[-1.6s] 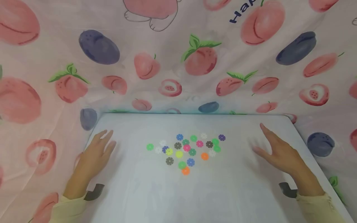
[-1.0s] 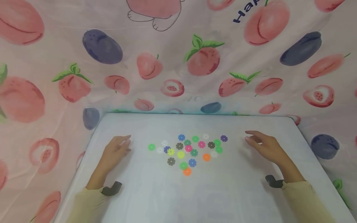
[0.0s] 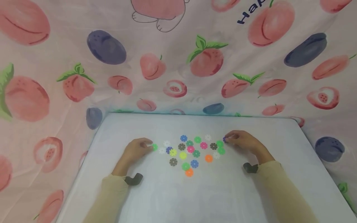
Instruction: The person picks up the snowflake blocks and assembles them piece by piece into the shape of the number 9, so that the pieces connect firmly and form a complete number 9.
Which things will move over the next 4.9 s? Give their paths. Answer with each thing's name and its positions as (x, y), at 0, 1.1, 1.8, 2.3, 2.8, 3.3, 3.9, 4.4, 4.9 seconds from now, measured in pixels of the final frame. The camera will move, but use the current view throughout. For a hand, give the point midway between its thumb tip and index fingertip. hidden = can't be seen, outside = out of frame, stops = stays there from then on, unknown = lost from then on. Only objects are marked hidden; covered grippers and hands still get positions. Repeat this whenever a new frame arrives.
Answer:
light green snowflake block: (155, 147) (153, 148) (152, 147) (151, 146) (158, 144) (174, 141) (187, 145) stops
purple snowflake block: (225, 139) (226, 141) (224, 144) (225, 144) (220, 141) (207, 141) (195, 145) stops
left hand: (153, 144) (153, 148) (153, 148) (150, 145) (157, 142) (174, 138) (186, 142) stops
right hand: (226, 139) (228, 142) (227, 144) (227, 145) (222, 141) (210, 141) (198, 147) stops

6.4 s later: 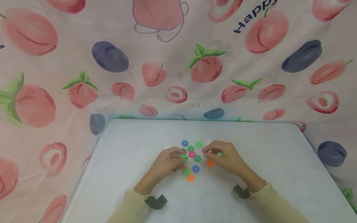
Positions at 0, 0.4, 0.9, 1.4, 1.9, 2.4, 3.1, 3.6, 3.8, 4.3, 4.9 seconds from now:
light green snowflake block: (184, 157) (175, 153) (173, 153) (172, 155) (175, 154) (179, 154) (183, 156) stops
purple snowflake block: (189, 158) (180, 154) (178, 154) (177, 155) (180, 154) (185, 155) (190, 158) stops
light green snowflake block: (220, 155) (220, 154) (221, 154) (222, 155) (217, 152) (205, 155) (198, 158) stops
left hand: (186, 158) (178, 155) (175, 155) (175, 156) (178, 155) (182, 154) (187, 157) stops
right hand: (205, 154) (217, 152) (222, 154) (222, 155) (218, 151) (208, 154) (199, 157) stops

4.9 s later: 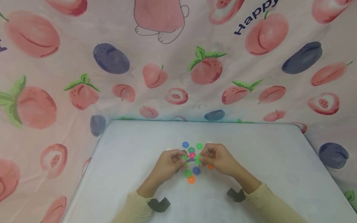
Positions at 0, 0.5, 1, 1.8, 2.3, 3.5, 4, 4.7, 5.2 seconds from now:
light green snowflake block: (185, 157) (185, 158) (187, 162) (189, 170) (187, 169) stops
light green snowflake block: (197, 159) (197, 159) (197, 157) (195, 157) (191, 154) (191, 153) (190, 155) stops
white snowflake block: (219, 162) (219, 162) (219, 162) (219, 162) (219, 162) (218, 163) (213, 161) (205, 157) (200, 154)
right hand: (201, 159) (200, 159) (199, 154) (201, 154) (211, 152) (219, 162) (214, 159) (207, 158) (203, 156)

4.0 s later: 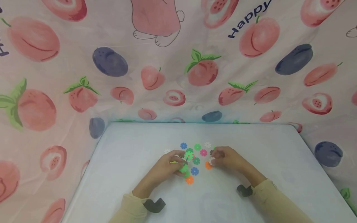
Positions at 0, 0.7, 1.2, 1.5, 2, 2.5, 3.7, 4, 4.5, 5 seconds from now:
white snowflake block: (211, 162) (203, 157) (198, 155) (197, 155) (196, 157) (195, 159) (195, 161) (194, 159) (193, 158) (189, 156)
right hand: (212, 159) (205, 158) (201, 156) (200, 156) (199, 158) (198, 161) (197, 163) (197, 161) (199, 158) (207, 153)

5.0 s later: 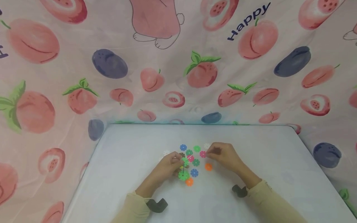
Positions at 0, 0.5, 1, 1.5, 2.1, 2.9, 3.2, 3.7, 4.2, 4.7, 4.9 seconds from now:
orange snowflake block: (209, 167) (209, 167) (208, 167) (209, 166) (208, 165) (201, 161) (198, 162) (197, 161) stops
right hand: (207, 155) (208, 161) (209, 166) (210, 166) (209, 164) (200, 159) (198, 160) stops

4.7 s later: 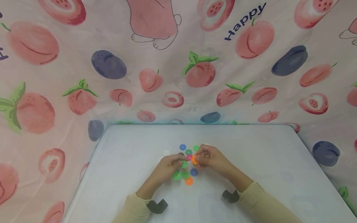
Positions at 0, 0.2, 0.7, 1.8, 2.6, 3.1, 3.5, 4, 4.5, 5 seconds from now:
light green snowflake block: (177, 176) (177, 176) (177, 177) (177, 178) (178, 176) (180, 177) (178, 176) (181, 180) (182, 181) (183, 182)
white snowflake block: (189, 162) (189, 162) (188, 162) (188, 162) (182, 157) (183, 157) (181, 156) (181, 160) stops
orange snowflake block: (194, 160) (194, 160) (194, 160) (192, 160) (186, 153) (187, 152) (185, 152) (184, 155) (185, 156) (186, 158)
light green snowflake block: hidden hidden hidden hidden hidden (215, 151) (216, 150) (215, 153) (210, 154) (198, 157)
left hand: (187, 161) (186, 161) (186, 161) (186, 162) (180, 159) (183, 158) (180, 156) (181, 158) stops
right hand: (196, 159) (196, 159) (195, 160) (194, 160) (212, 151) (220, 149) (217, 150) (215, 154) (211, 155) (201, 158)

